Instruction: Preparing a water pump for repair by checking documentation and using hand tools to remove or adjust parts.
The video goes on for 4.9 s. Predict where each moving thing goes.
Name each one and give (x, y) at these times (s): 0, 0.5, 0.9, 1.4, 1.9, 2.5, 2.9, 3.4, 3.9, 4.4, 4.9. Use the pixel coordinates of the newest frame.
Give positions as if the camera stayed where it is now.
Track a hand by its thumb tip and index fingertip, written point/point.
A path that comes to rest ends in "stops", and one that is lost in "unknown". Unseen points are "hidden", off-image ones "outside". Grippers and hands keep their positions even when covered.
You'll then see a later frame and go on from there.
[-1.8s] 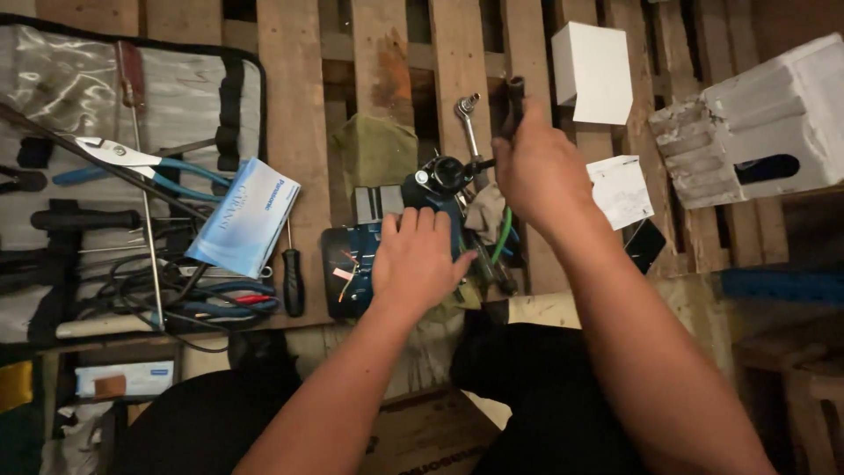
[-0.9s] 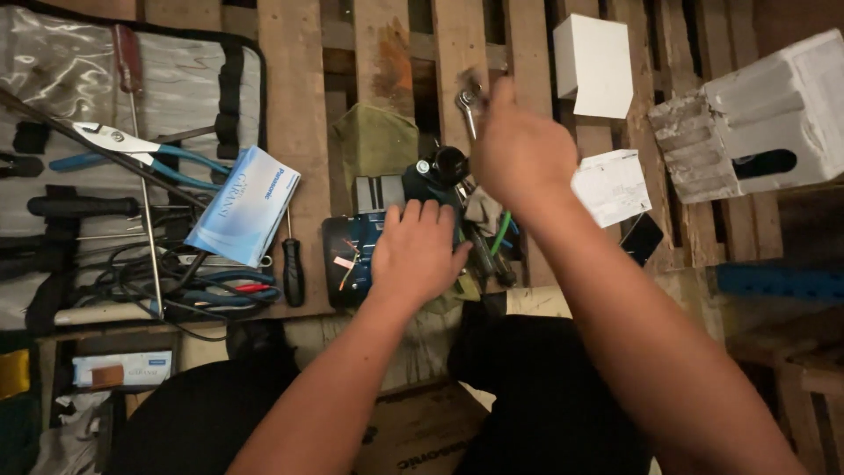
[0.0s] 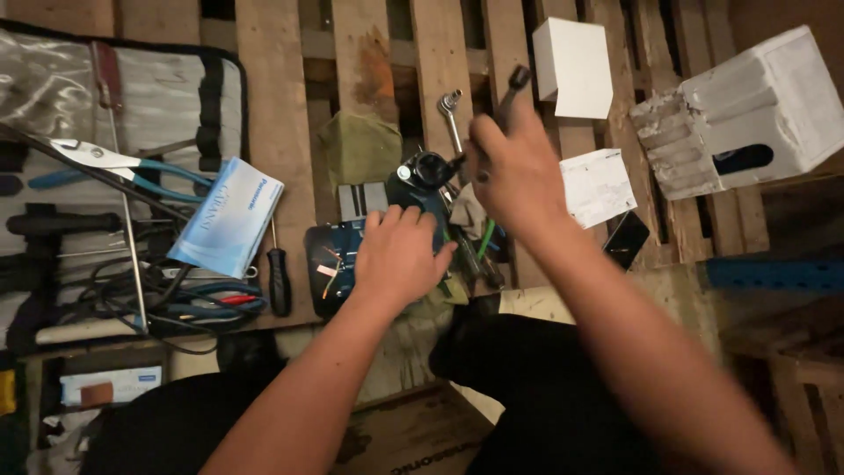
black Y-shaped socket wrench: (496, 125) (476, 137) (480, 146) (475, 145) (469, 140) (469, 142) (463, 142) (485, 144) (482, 145) (489, 146) (479, 136)
left hand: (451, 242)/(427, 231) (456, 158)/(453, 145) (460, 171)/(463, 147) (460, 164)/(464, 150) (455, 167)/(458, 144) (453, 176)/(453, 145) (439, 194)/(432, 145) (408, 194)/(403, 152) (406, 190)/(405, 155) stops
right hand: (472, 139)/(476, 130) (482, 152)/(469, 137) (485, 149)/(476, 140) (481, 164)/(481, 139) (457, 155)/(462, 144) (461, 160)/(462, 141) (466, 144)/(454, 145) (455, 156)/(467, 141) (462, 153)/(460, 147) (457, 153)/(468, 140) (467, 145)/(455, 138)

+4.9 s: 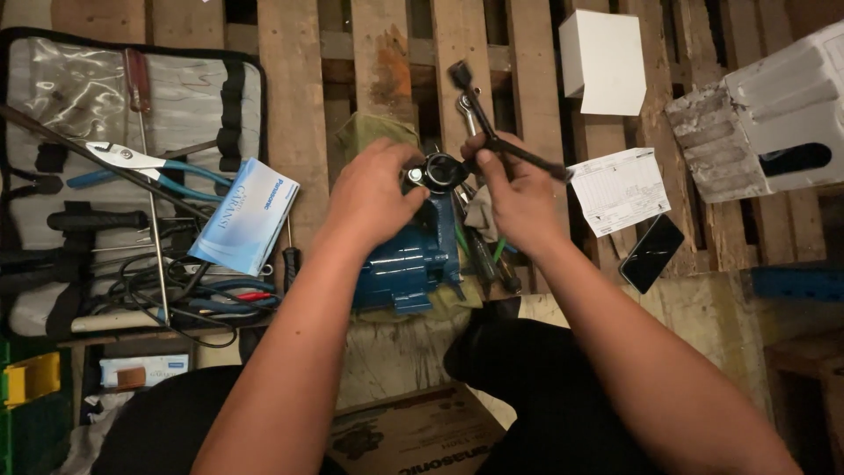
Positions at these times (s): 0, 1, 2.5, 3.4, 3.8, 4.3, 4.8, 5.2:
black Y-shaped socket wrench: (492, 141) (449, 137) (429, 155) (427, 150) (437, 153) (433, 155) (439, 145) (435, 156)
left hand: (422, 192)/(421, 162) (413, 194)/(406, 155) (421, 183)/(416, 160) (420, 175)/(414, 159) (416, 187)/(415, 154) stops
right hand: (480, 151)/(467, 143) (438, 144)/(433, 131) (423, 165)/(423, 153) (422, 159)/(423, 150) (416, 166)/(433, 152) (420, 170)/(426, 146) (424, 157)/(427, 147) (416, 172)/(425, 152)

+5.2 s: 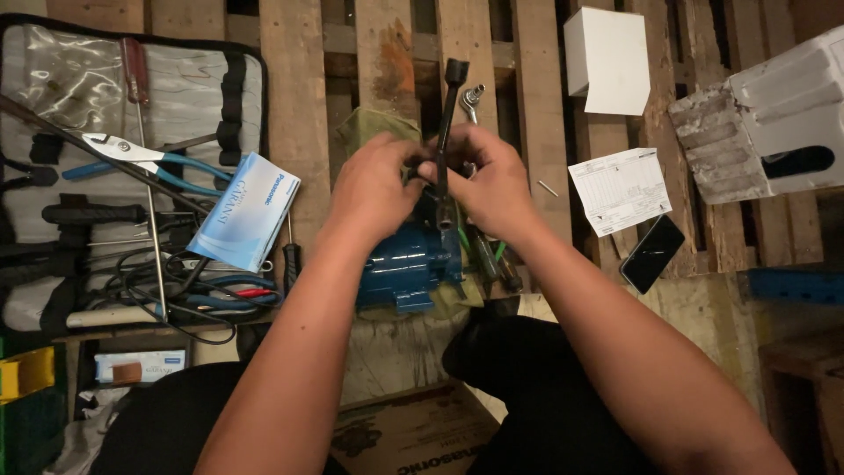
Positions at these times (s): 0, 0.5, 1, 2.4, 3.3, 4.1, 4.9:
black Y-shaped socket wrench: (440, 153) (442, 142) (434, 148) (550, 142) (521, 127) (501, 146) (504, 141)
right hand: (421, 169)/(430, 148) (432, 155)/(427, 150) (428, 162)/(435, 150) (495, 157)/(499, 139) (509, 135)/(504, 126) (493, 154)/(484, 146) (497, 148)/(483, 144)

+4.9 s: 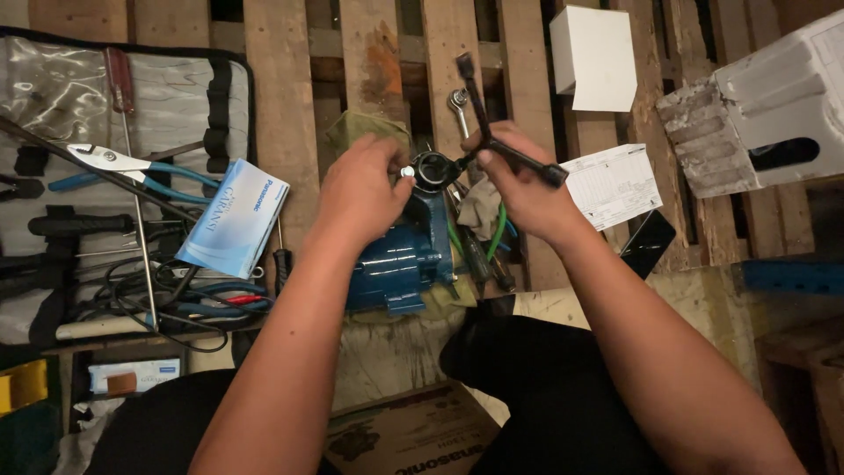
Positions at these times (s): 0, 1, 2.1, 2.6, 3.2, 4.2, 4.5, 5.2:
black Y-shaped socket wrench: (487, 141) (479, 143) (482, 149) (482, 147) (480, 155) (494, 129) (508, 121) (492, 166)
right hand: (481, 149)/(467, 145) (463, 156)/(463, 158) (460, 169)/(467, 153) (461, 164)/(470, 148) (452, 165)/(469, 151) (469, 149)/(452, 142) (495, 137)/(475, 140) (455, 182)/(457, 156)

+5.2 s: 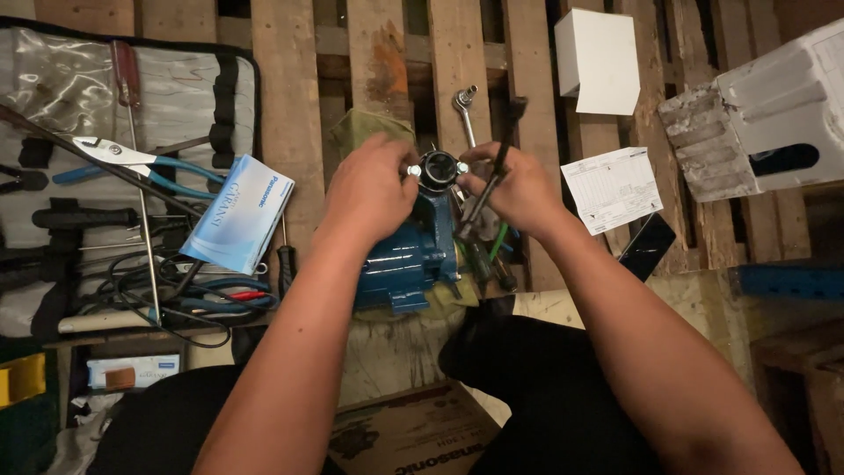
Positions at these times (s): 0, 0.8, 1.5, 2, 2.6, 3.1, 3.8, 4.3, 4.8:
black Y-shaped socket wrench: (498, 166) (483, 175) (475, 184) stops

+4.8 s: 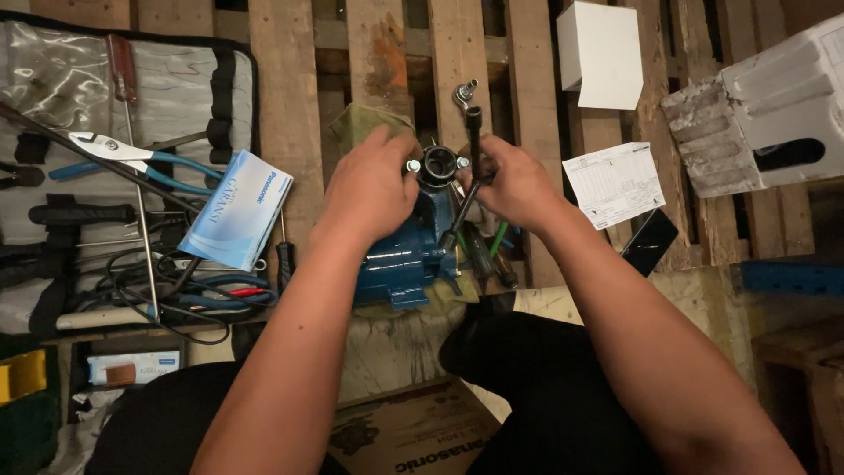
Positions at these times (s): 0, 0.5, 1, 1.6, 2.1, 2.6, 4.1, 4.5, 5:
black Y-shaped socket wrench: (476, 179) (475, 182) (473, 180) (501, 159) (518, 152) (454, 192) (448, 174) (464, 164) (478, 158)
black pump flange: (439, 164) (439, 164) (439, 164) (439, 164) (439, 164) hidden (437, 162) (446, 157) (456, 153)
silver hex bolt: (413, 165) (415, 165) (415, 164) (415, 164) (414, 143) (426, 169) hidden hidden hidden
silver hex bolt: (463, 162) (464, 160) (460, 162) (481, 147) (487, 149) hidden hidden hidden hidden
blue Panasonic warranty card: (236, 210) (236, 210) (236, 210) (236, 210) (236, 210) (236, 210) (174, 165) (190, 179) (159, 151)
left hand: (411, 176)/(413, 163) (420, 181)/(408, 147) (414, 173)/(410, 161) (419, 172)/(409, 153) (417, 151)/(415, 140) (426, 137)/(444, 151) (162, 197)/(137, 205) (162, 170)/(120, 163) (250, 169)/(231, 157)
right hand: (461, 178)/(470, 162) (458, 184)/(463, 160) (462, 182)/(470, 168) (478, 156)/(478, 146) (493, 147)/(491, 144) (431, 189)/(454, 191) (428, 192)/(441, 147) (434, 185)/(442, 154) (442, 178)/(450, 164)

